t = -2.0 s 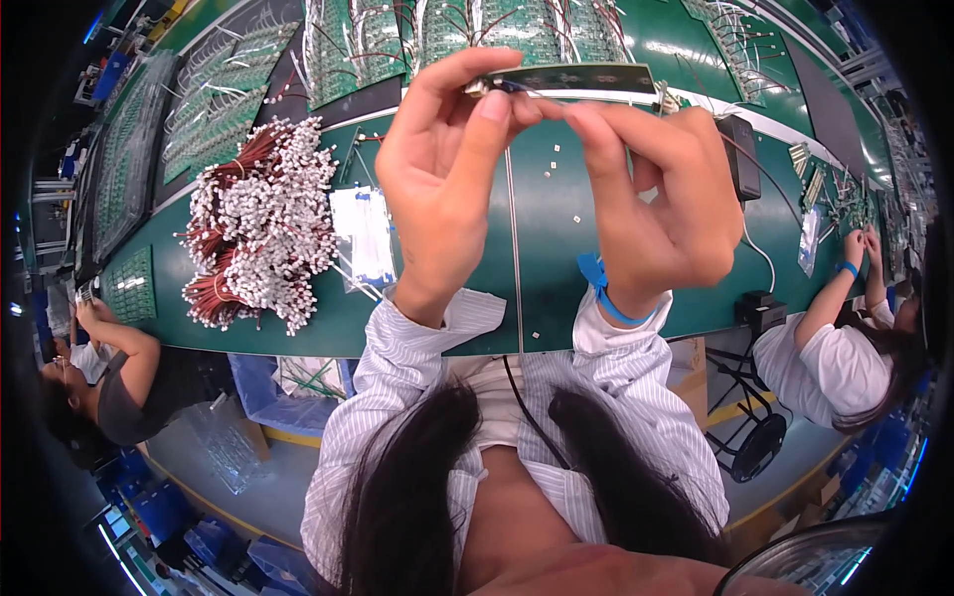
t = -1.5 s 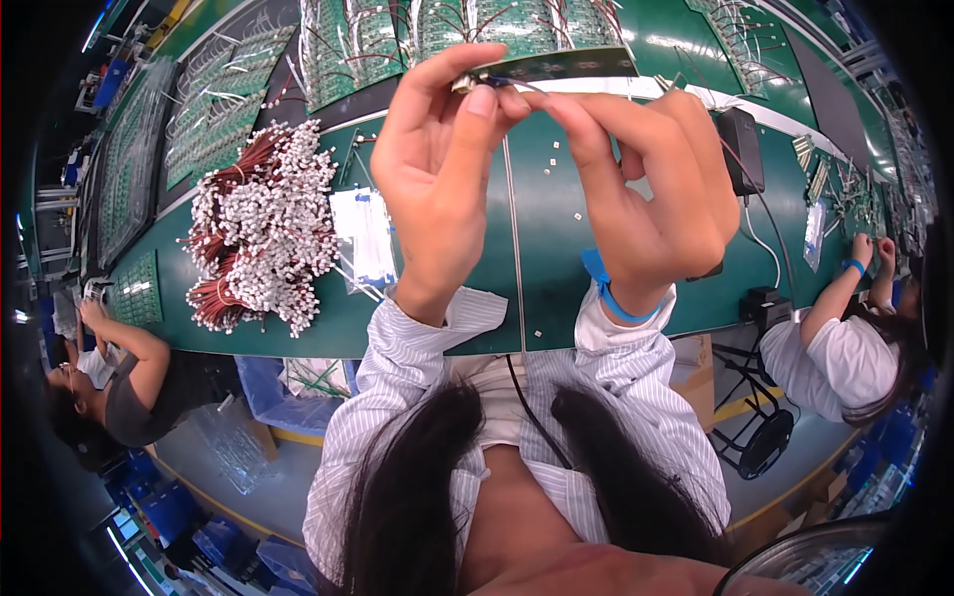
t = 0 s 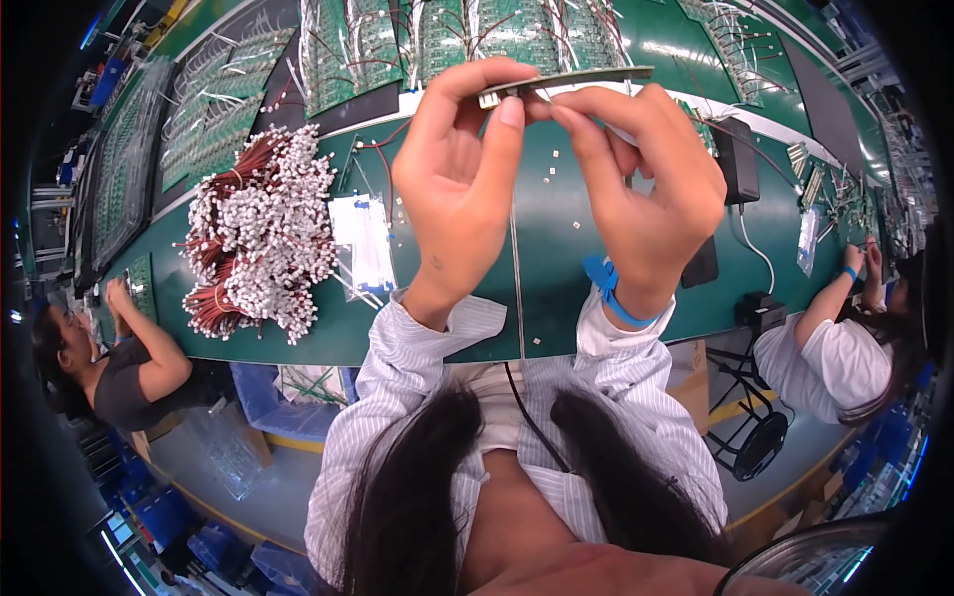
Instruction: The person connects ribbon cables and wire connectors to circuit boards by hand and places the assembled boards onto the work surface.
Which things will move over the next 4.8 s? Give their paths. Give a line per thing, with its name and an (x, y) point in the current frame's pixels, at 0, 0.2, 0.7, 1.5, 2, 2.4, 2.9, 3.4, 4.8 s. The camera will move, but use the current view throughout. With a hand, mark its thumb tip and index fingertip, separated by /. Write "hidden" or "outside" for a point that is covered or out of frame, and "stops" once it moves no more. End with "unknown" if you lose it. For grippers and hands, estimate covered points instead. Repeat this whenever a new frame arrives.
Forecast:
long green circuit board with attached small board and cables: (566, 80) (566, 89) (507, 81) (487, 75) (474, 78) (420, 77) (440, 78) (457, 81) (474, 79)
left hand: (519, 108)/(513, 70) (528, 113)/(517, 76) (476, 99)/(463, 79) (456, 88)/(448, 67) (452, 88)/(439, 67) (405, 68)/(402, 52) (452, 84)/(457, 69) (461, 88)/(478, 73) (490, 96)/(479, 70)
right hand: (571, 120)/(582, 110) (577, 120)/(590, 108) (561, 136)/(570, 110) (483, 109)/(451, 100) (600, 33)/(539, 33) (703, 80)/(636, 126) (501, 115)/(503, 112) (506, 107)/(509, 100) (514, 108)/(516, 103)

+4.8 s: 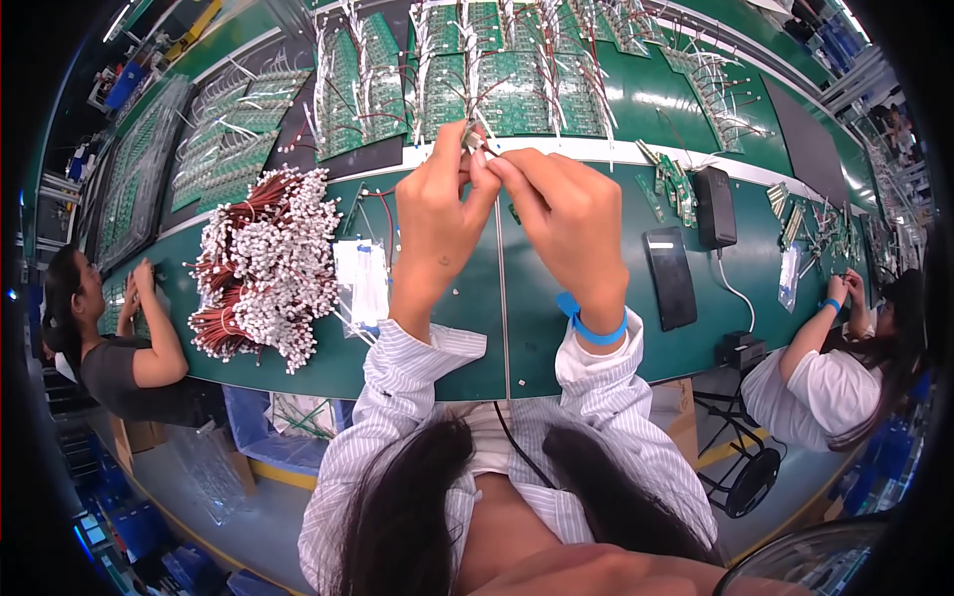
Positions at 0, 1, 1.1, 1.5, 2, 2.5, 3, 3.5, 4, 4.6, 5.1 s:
long green circuit board with attached small board and cables: (473, 140) (674, 168) (697, 176) (719, 202) (738, 229) stops
long narrow green circuit board: hidden hidden hidden hidden (671, 171) (659, 157) (551, 153) (567, 211) (623, 199) (634, 212) (523, 247)
small green circuit board with red wire and ribbon cable: (353, 210) (353, 210) (353, 210) (353, 210) (353, 210) (353, 210) (353, 210) (353, 210) (357, 192) (360, 174) (495, 156)
left hand: (486, 156)/(477, 132) (460, 135)/(466, 103) (451, 137)/(457, 104) (452, 140)/(457, 110) (444, 138)/(452, 115) (274, 153)/(295, 138) (483, 151)/(492, 128) (542, 230)/(530, 212) (423, 148)/(417, 149) (367, 169)/(357, 170) (502, 157)/(493, 134)
right hand: (505, 168)/(507, 164) (674, 150)/(670, 156) (714, 160)/(702, 168) (727, 183)/(759, 194) (665, 175)/(676, 164) (666, 169)/(674, 162) (611, 178)/(607, 145) (612, 215)/(611, 174) (649, 207)/(653, 183) (660, 216)/(661, 191) (543, 245)/(530, 216)

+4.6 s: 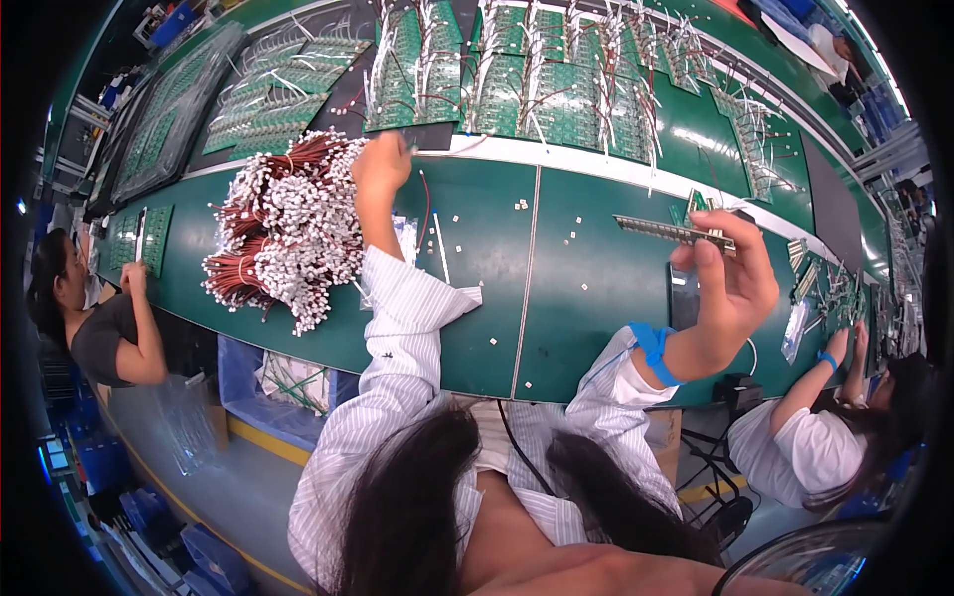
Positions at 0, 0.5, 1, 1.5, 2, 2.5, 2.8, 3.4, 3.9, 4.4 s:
long narrow green circuit board: (674, 232) (570, 246) (584, 195) (524, 196) (511, 166) (526, 173) (557, 196) (584, 206) (459, 239) (449, 223)
small green circuit board with red wire and ribbon cable: (402, 152) (562, 154) (592, 152) (563, 145) (535, 112) (549, 114) (584, 147) (419, 124) (389, 156) (397, 180)
left hand: (409, 149)/(398, 148) (561, 158)/(555, 135) (577, 195)/(590, 206) (544, 153)/(556, 190) (508, 120)/(526, 158) (525, 125)/(546, 163) (570, 151)/(579, 200) (418, 126)/(409, 144) (392, 146)/(392, 165) (391, 145)/(385, 163)
right hand: (697, 240)/(701, 218) (588, 247)/(582, 217) (599, 210)/(589, 169) (619, 175)/(620, 154) (542, 227)/(538, 200) (591, 189)/(585, 168) (695, 183)/(661, 169) (607, 176)/(597, 176) (461, 216)/(454, 212) (451, 205)/(441, 193)

